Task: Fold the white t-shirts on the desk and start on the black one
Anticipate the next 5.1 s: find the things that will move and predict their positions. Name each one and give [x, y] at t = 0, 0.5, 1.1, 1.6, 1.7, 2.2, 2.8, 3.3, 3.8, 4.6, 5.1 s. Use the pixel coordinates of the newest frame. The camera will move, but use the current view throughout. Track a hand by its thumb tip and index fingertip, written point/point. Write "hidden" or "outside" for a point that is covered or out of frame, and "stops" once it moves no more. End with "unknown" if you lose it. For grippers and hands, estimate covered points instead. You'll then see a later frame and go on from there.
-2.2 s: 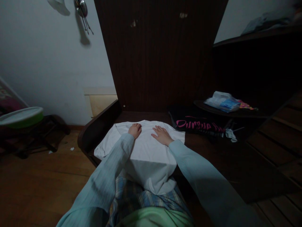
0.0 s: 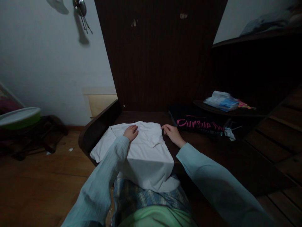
left hand: [137, 131]/[138, 127] [140, 125]/[138, 128] [148, 132]/[146, 132] [146, 127]/[144, 128] [146, 128]/[145, 126] [144, 130]/[145, 132] [147, 131]/[149, 131] [146, 131]/[149, 131] [146, 132]/[149, 131] [146, 130]/[149, 130] [153, 127]/[154, 125]
right hand: [163, 128]/[160, 131] [163, 144]/[163, 142] [164, 143]/[163, 142] [164, 143]/[163, 142] [164, 143]/[163, 142] [165, 143]/[164, 142] [163, 143]/[162, 141] [160, 150]/[158, 151] [162, 148]/[155, 146] [159, 147]/[154, 143] [159, 147]/[154, 145]

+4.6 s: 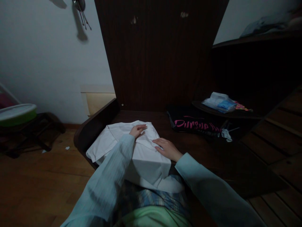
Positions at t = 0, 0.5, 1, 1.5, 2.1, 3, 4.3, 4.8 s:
white t-shirt: [143, 153] [145, 154] [148, 154] [147, 155] [135, 154] [145, 147] stops
left hand: [143, 130]/[147, 129] [151, 127]/[152, 125] [156, 132]/[153, 126] [155, 131]/[153, 126] [114, 147]/[113, 140] [137, 130]/[133, 125] [111, 151]/[105, 152] [107, 154]/[101, 150]
right hand: [156, 147]/[151, 143] [156, 147]/[151, 145] [160, 143]/[156, 139] [165, 144]/[162, 140] [147, 146]/[144, 139] [155, 132]/[155, 126] [178, 150]/[181, 152] [178, 154]/[182, 149]

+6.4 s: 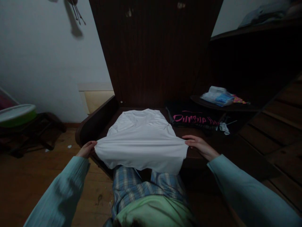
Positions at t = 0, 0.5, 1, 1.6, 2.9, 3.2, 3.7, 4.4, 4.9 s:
left hand: [100, 141]/[96, 143] [104, 140]/[99, 142] [104, 140]/[103, 139] [107, 143]/[107, 140] [109, 132]/[105, 131] [111, 131]/[107, 129] [112, 126]/[111, 125] stops
right hand: [184, 143]/[182, 138] [180, 149]/[179, 141] [180, 149]/[181, 145] [183, 154]/[179, 147] [172, 135]/[174, 136] [173, 134]/[175, 133] [177, 134]/[180, 132] [176, 135]/[177, 134] [176, 135]/[177, 134]

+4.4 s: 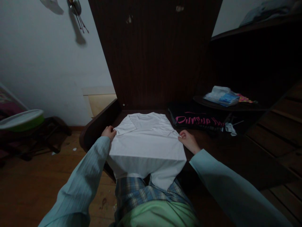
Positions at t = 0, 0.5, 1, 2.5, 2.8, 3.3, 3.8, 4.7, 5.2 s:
left hand: [114, 131]/[114, 130] [114, 131]/[115, 129] [113, 128]/[114, 128] [121, 137]/[121, 137] [125, 134]/[123, 137] [119, 133]/[116, 132] [140, 137]/[140, 135] [117, 155]/[116, 155] [113, 151]/[109, 151]
right hand: [179, 138]/[180, 137] [179, 138]/[180, 137] [179, 138]/[180, 137] [159, 140]/[157, 137] [142, 132]/[139, 130] [133, 139]/[130, 136] [141, 126]/[139, 124] [139, 129]/[137, 126] [139, 128]/[138, 126]

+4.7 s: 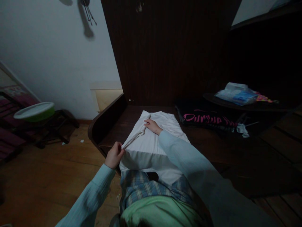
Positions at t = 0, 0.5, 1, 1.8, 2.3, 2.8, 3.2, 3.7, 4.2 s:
left hand: [123, 149]/[122, 148] [119, 144]/[115, 144] [134, 151]/[133, 151] [142, 144]/[144, 141] [137, 138]/[140, 134] [135, 145]/[131, 145] [133, 142]/[129, 144] [133, 142]/[129, 144] [134, 139]/[134, 135]
right hand: [144, 125]/[143, 122] [144, 124]/[143, 121] [146, 120]/[145, 122] [148, 125]/[147, 120] [148, 130]/[146, 127] [155, 151]/[152, 151] [156, 148]/[154, 148] [152, 156]/[154, 154] [151, 153]/[150, 147]

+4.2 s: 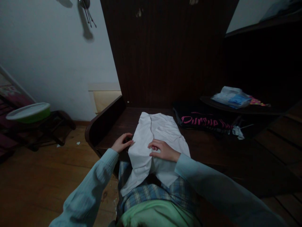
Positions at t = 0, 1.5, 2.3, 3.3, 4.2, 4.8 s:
white t-shirt: [155, 149] [154, 147] [156, 150] [153, 149] [150, 151] [148, 150]
left hand: [132, 142]/[132, 137] [139, 130]/[138, 131] [150, 132]/[148, 126] [148, 128]/[149, 126] [148, 128]/[149, 126] [146, 129]/[148, 123]
right hand: [149, 155]/[148, 149] [150, 162]/[144, 150] [164, 127]/[166, 124] [148, 126]/[149, 129] [168, 161]/[168, 162] [160, 156]/[161, 155]

